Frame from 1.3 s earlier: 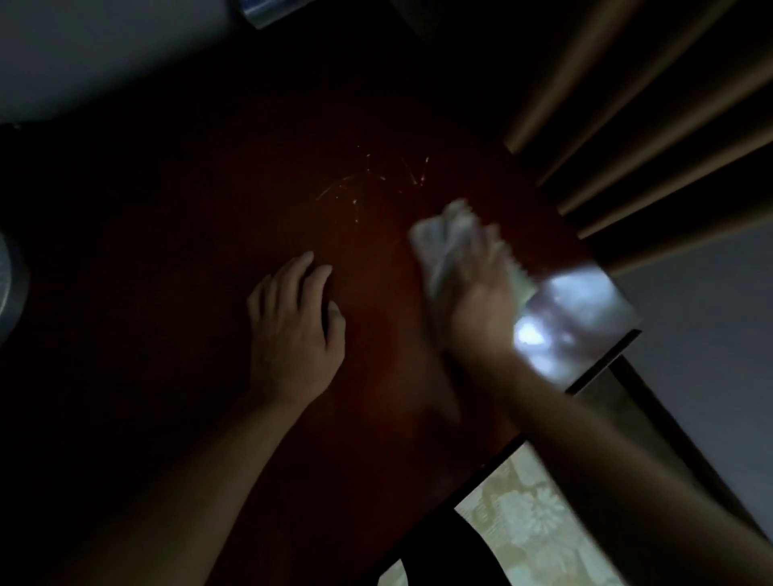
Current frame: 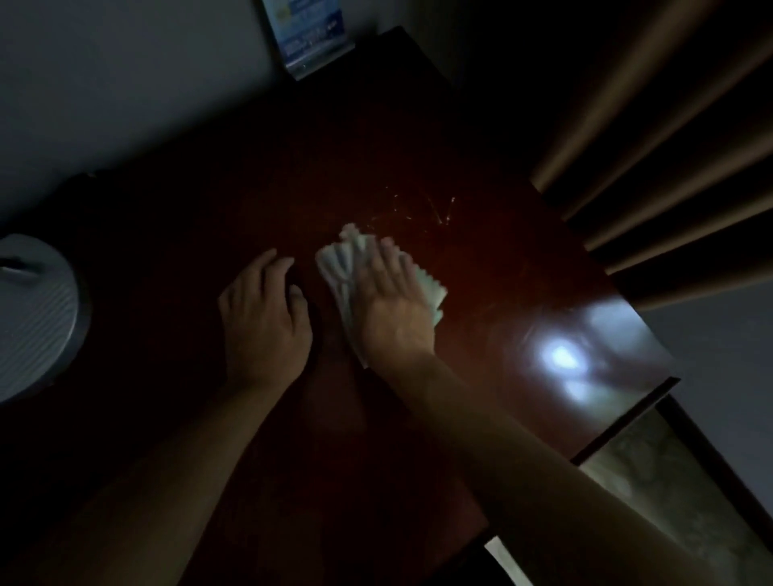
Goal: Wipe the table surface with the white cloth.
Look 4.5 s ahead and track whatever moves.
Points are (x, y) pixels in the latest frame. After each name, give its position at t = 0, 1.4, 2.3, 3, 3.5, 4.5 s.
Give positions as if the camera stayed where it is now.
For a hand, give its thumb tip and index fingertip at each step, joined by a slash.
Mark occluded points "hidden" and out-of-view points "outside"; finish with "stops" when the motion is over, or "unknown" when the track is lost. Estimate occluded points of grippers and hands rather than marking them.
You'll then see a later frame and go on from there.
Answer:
white cloth: (374, 288) (457, 186) (481, 195) (498, 180) (460, 176) (317, 161)
left hand: (292, 288)/(286, 261) (378, 242)/(363, 214) (381, 246)/(367, 225) (381, 246)/(368, 224) (383, 242)/(369, 222) (243, 329)/(225, 308)
right hand: (352, 289)/(366, 253) (437, 182)/(456, 149) (455, 199)/(460, 167) (477, 176)/(484, 148) (438, 170)/(445, 137) (292, 166)/(278, 133)

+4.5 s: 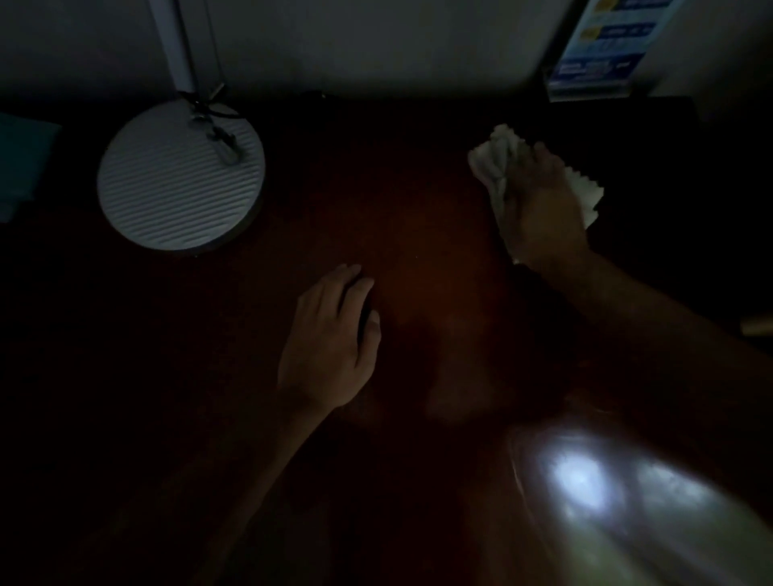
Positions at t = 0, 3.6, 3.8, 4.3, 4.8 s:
white cloth: (528, 190) (176, 433) (127, 505) (2, 556) (209, 530)
left hand: (371, 308)/(364, 278) (69, 504)/(75, 468) (27, 521)/(38, 484) outside (124, 521)/(148, 468)
right hand: (503, 183)/(507, 144) (152, 431)/(160, 382) (83, 529)/(108, 467) outside (136, 555)/(151, 494)

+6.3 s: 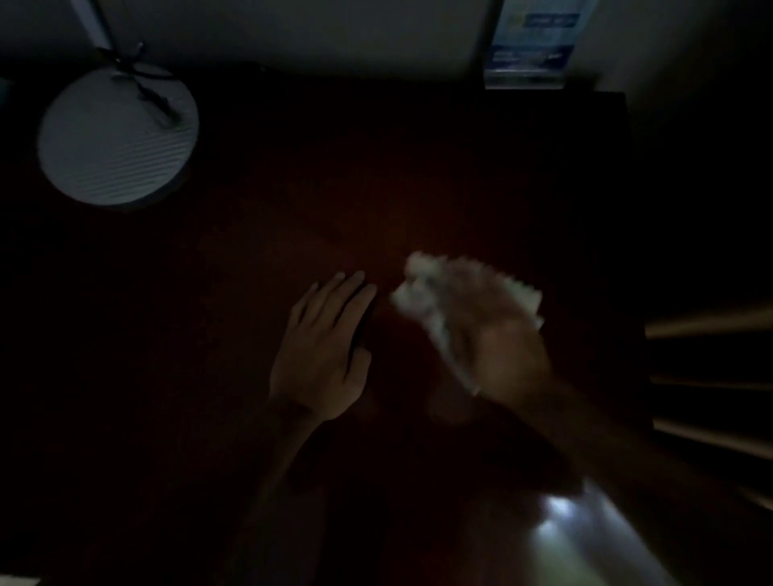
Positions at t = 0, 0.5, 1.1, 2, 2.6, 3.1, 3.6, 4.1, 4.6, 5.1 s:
white cloth: (463, 308) (452, 323) (390, 233) (152, 313) (146, 454) outside outside (223, 392) (587, 536) (518, 561)
left hand: (361, 340)/(368, 283) (369, 327)/(367, 287) (286, 358)/(289, 306) (85, 369)/(72, 337) (107, 390)/(109, 351) outside outside (168, 382)/(184, 364) (565, 516)/(579, 470) (462, 548)/(476, 524)
right hand: (448, 306)/(440, 276) (434, 331)/(414, 298) (366, 236)/(365, 206) (117, 332)/(121, 299) (100, 465)/(130, 406) outside outside (176, 399)/(202, 341) (535, 518)/(586, 478) (476, 540)/(505, 496)

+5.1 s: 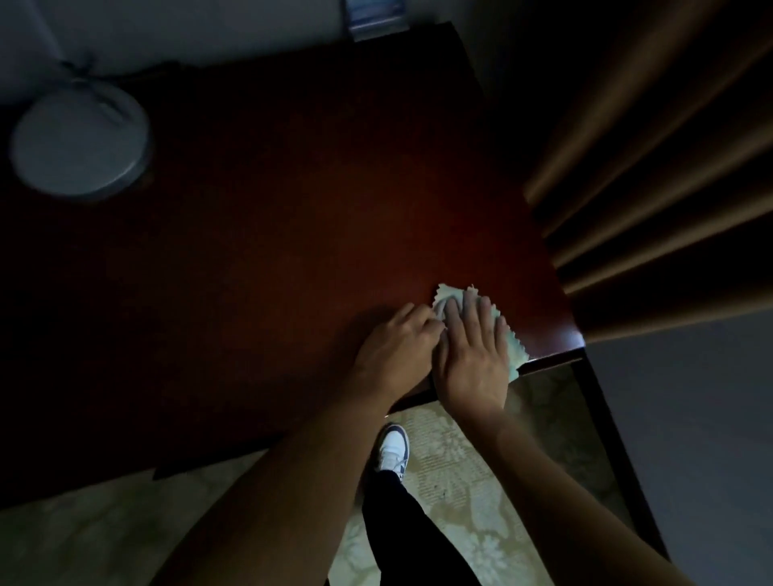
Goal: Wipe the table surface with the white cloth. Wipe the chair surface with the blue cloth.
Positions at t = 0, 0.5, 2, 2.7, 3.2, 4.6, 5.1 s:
white cloth: (476, 336) (197, 417) outside outside outside outside outside
left hand: (433, 332)/(440, 322) (136, 470)/(135, 457) outside outside outside unknown
right hand: (444, 334)/(455, 302) (155, 452)/(142, 417) outside outside outside unknown

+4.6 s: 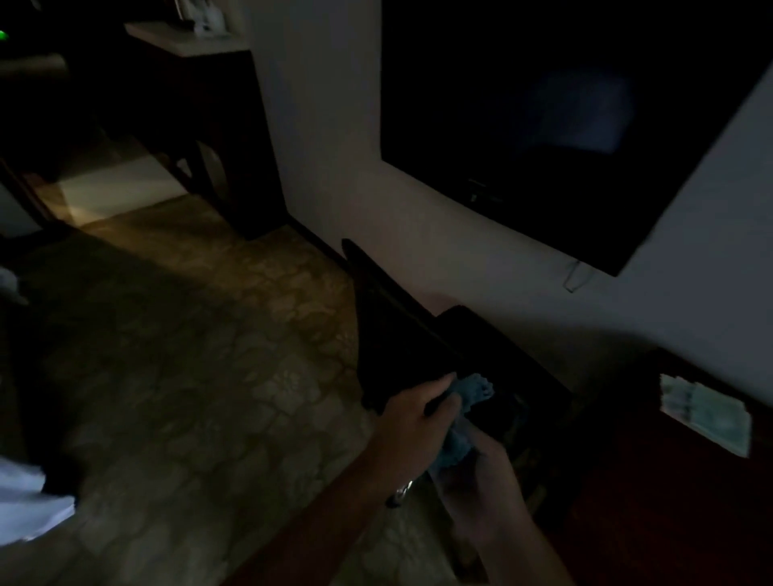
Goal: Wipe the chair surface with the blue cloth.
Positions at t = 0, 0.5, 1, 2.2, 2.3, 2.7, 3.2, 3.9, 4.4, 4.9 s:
blue cloth: (459, 418) (367, 316) (364, 270) (475, 363) (522, 409) (473, 362) (439, 371) (407, 351) (372, 310) (351, 283)
left hand: (456, 393)/(453, 369) (389, 312)/(403, 298) (342, 243)/(353, 231) (405, 326)/(427, 322) (414, 331)/(433, 326) (422, 327)/(437, 321) (427, 337)/(442, 323) (391, 332)/(390, 309) (349, 274)/(357, 260) (358, 273)/(362, 269)

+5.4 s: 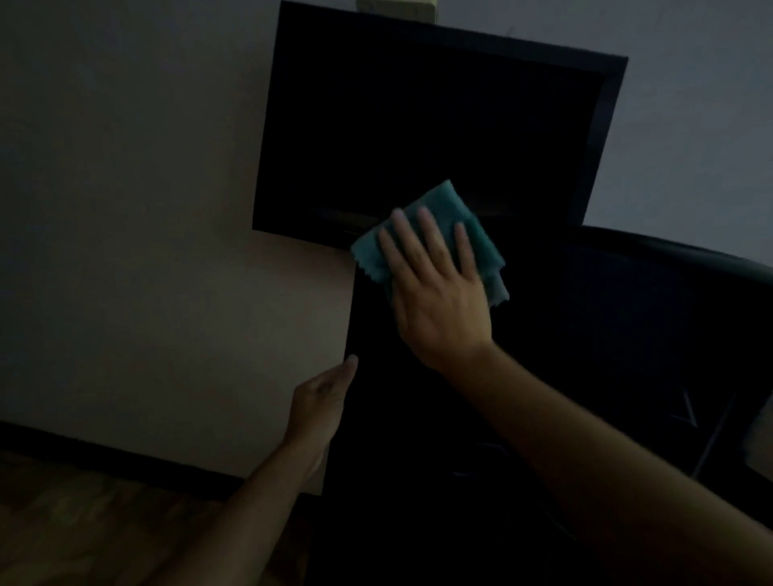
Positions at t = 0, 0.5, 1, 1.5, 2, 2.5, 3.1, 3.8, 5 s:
blue cloth: (430, 250) (423, 327) (485, 325) (463, 399) (409, 390) (396, 396) (360, 540) (350, 536) outside
left hand: (356, 358)/(359, 362) (350, 357)/(356, 373) (347, 372)/(352, 382) (343, 398)/(354, 421) (333, 439)/(337, 462) (334, 439)/(332, 460) (308, 521)/(312, 531) (299, 549)/(322, 559) outside
right hand: (397, 285)/(392, 232) (398, 353)/(388, 304) (454, 346)/(446, 301) (435, 421)/(427, 376) (386, 425)/(375, 378) (372, 432)/(361, 385) (347, 573)/(322, 527) (331, 578)/(316, 524) outside

